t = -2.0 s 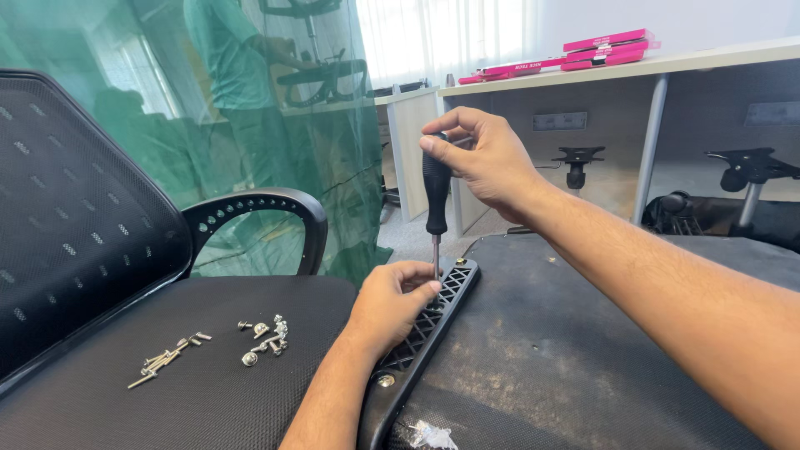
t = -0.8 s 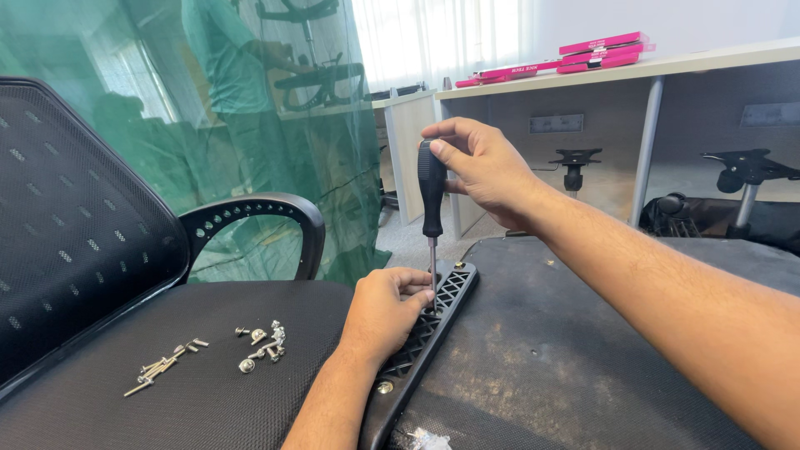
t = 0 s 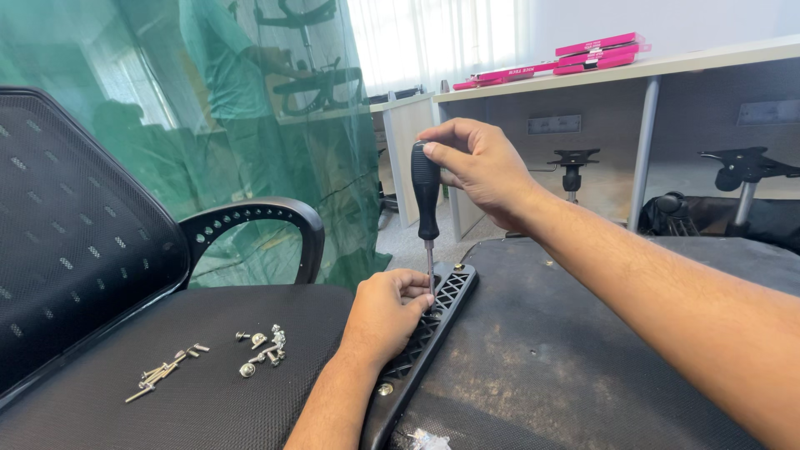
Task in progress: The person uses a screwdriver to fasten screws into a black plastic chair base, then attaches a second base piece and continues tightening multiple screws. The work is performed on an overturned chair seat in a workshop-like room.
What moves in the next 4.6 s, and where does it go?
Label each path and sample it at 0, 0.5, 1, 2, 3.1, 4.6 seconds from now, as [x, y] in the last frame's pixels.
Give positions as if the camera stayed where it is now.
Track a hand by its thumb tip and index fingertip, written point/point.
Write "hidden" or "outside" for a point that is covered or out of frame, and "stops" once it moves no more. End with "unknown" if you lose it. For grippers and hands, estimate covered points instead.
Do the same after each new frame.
black-handled screwdriver: [428, 217] [428, 217] [429, 219] [423, 222] [437, 219] [471, 311]
black plastic lattice base piece: [419, 345] [419, 345] [419, 345] [419, 345] [419, 345] [416, 362]
left hand: [430, 300]/[430, 282] [428, 299]/[428, 280] [429, 297]/[428, 282] [428, 300]/[427, 286] [427, 302]/[431, 289] [417, 346]/[418, 337]
right hand: [425, 147]/[415, 142] [430, 151]/[415, 140] [424, 163]/[414, 138] [422, 158]/[403, 145] [431, 174]/[433, 139] [450, 260]/[449, 271]

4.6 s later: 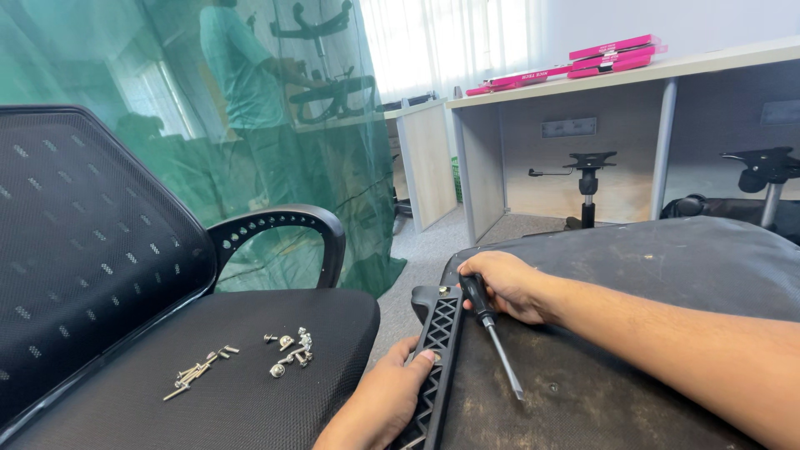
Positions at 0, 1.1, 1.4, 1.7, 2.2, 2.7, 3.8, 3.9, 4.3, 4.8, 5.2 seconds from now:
black-handled screwdriver: [486, 320] [431, 198] [430, 196] [424, 191] [420, 194] [411, 201] [418, 200] [420, 200] stops
worn black chair seat: [612, 344] [594, 340] stops
silver screw with washer: [444, 290] [432, 277] stops
left hand: [432, 355]/[433, 346] [422, 276]/[428, 269] [421, 277]/[430, 269] [422, 278]/[428, 275] stops
right hand: [464, 268]/[464, 279] [420, 152]/[426, 126] [415, 151]/[421, 127] [410, 144]/[415, 117] [397, 153]/[404, 121] [392, 159]/[392, 127] [391, 131]/[384, 132] [394, 135]/[397, 133] [400, 165]/[408, 154] [401, 148]/[449, 142] [402, 155]/[413, 152]

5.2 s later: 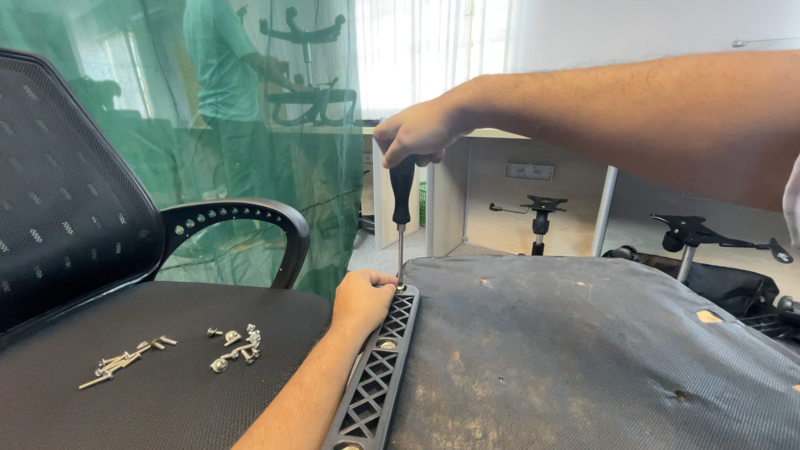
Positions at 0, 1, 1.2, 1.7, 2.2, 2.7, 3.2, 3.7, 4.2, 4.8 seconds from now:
right hand: [388, 162]/[398, 161] [374, 150]/[380, 152] [389, 139]/[381, 138] [374, 137]/[374, 133] [382, 139]/[371, 138] [374, 157]/[398, 156] [381, 161]/[395, 154] [378, 159]/[415, 161] [383, 155]/[416, 157] [394, 131]/[384, 138]

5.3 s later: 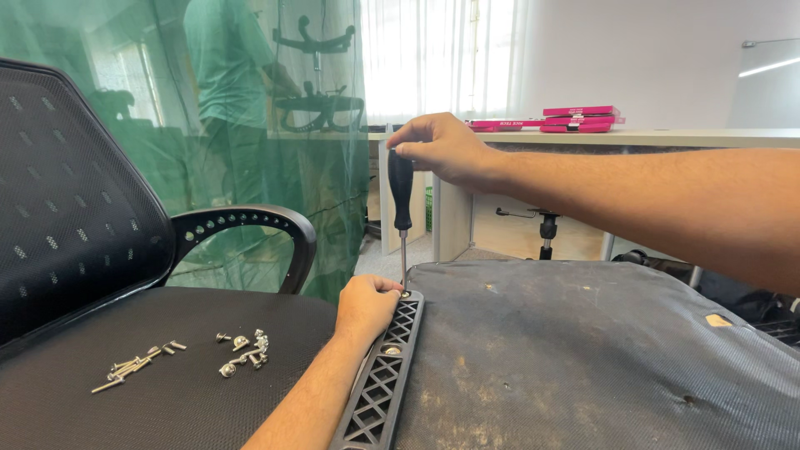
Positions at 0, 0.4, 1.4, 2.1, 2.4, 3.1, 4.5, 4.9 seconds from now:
right hand: [393, 149]/[384, 148] [390, 150]/[386, 149] [385, 167]/[391, 168] [390, 166]/[403, 163] [402, 169]/[400, 167] [395, 162]/[422, 162] [376, 161]/[377, 169] [385, 163]/[387, 163]

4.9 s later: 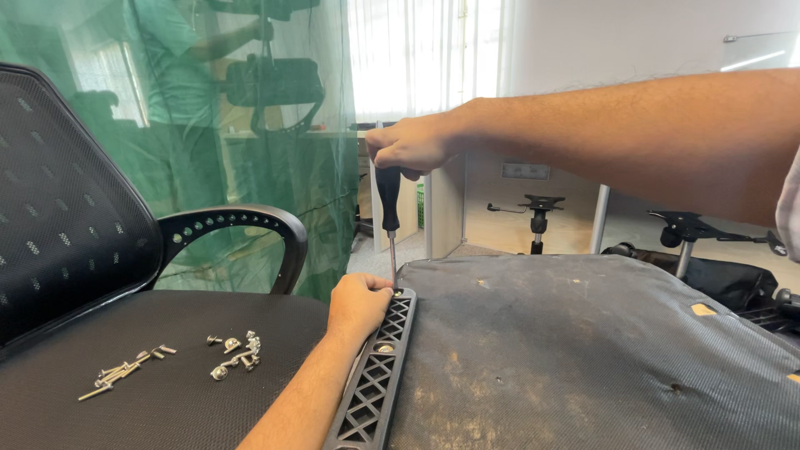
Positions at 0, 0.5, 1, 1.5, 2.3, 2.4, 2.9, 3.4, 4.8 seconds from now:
left hand: [387, 290]/[390, 287] [386, 289]/[391, 286] [385, 290]/[396, 285] [421, 304]/[396, 288] [420, 305]/[398, 285] [420, 305]/[397, 285] [419, 306]/[404, 294] stops
right hand: [372, 162]/[375, 162] [374, 165]/[371, 171] [376, 160]/[378, 165] [376, 164]/[374, 163] [373, 183]/[375, 172] [369, 184]/[371, 173] [374, 165]/[365, 146] [391, 164]/[396, 153] [376, 168]/[379, 158]

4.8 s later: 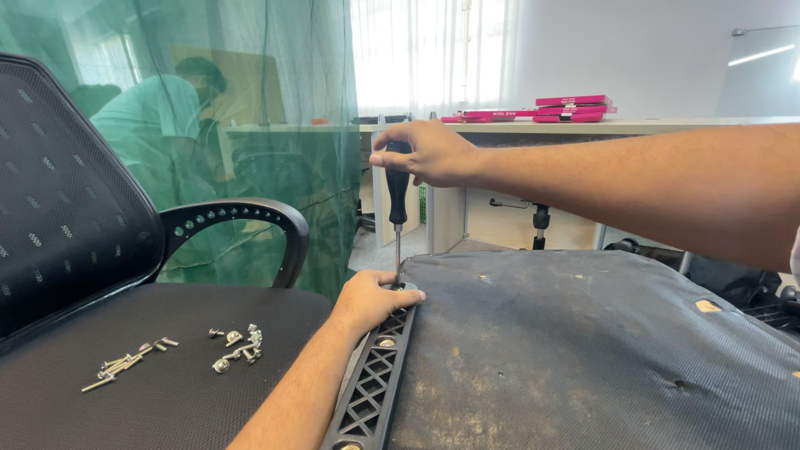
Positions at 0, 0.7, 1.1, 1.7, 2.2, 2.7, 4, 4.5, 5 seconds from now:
left hand: [420, 299]/[408, 290] [420, 300]/[401, 283] [421, 298]/[400, 280] stops
right hand: [379, 162]/[383, 152] [383, 151]/[378, 131] [385, 142]/[380, 142] [393, 146]/[394, 143] [387, 151]/[391, 148] [390, 154]/[385, 150] [379, 163]/[385, 145] [379, 157]/[384, 146] [372, 157]/[383, 152]

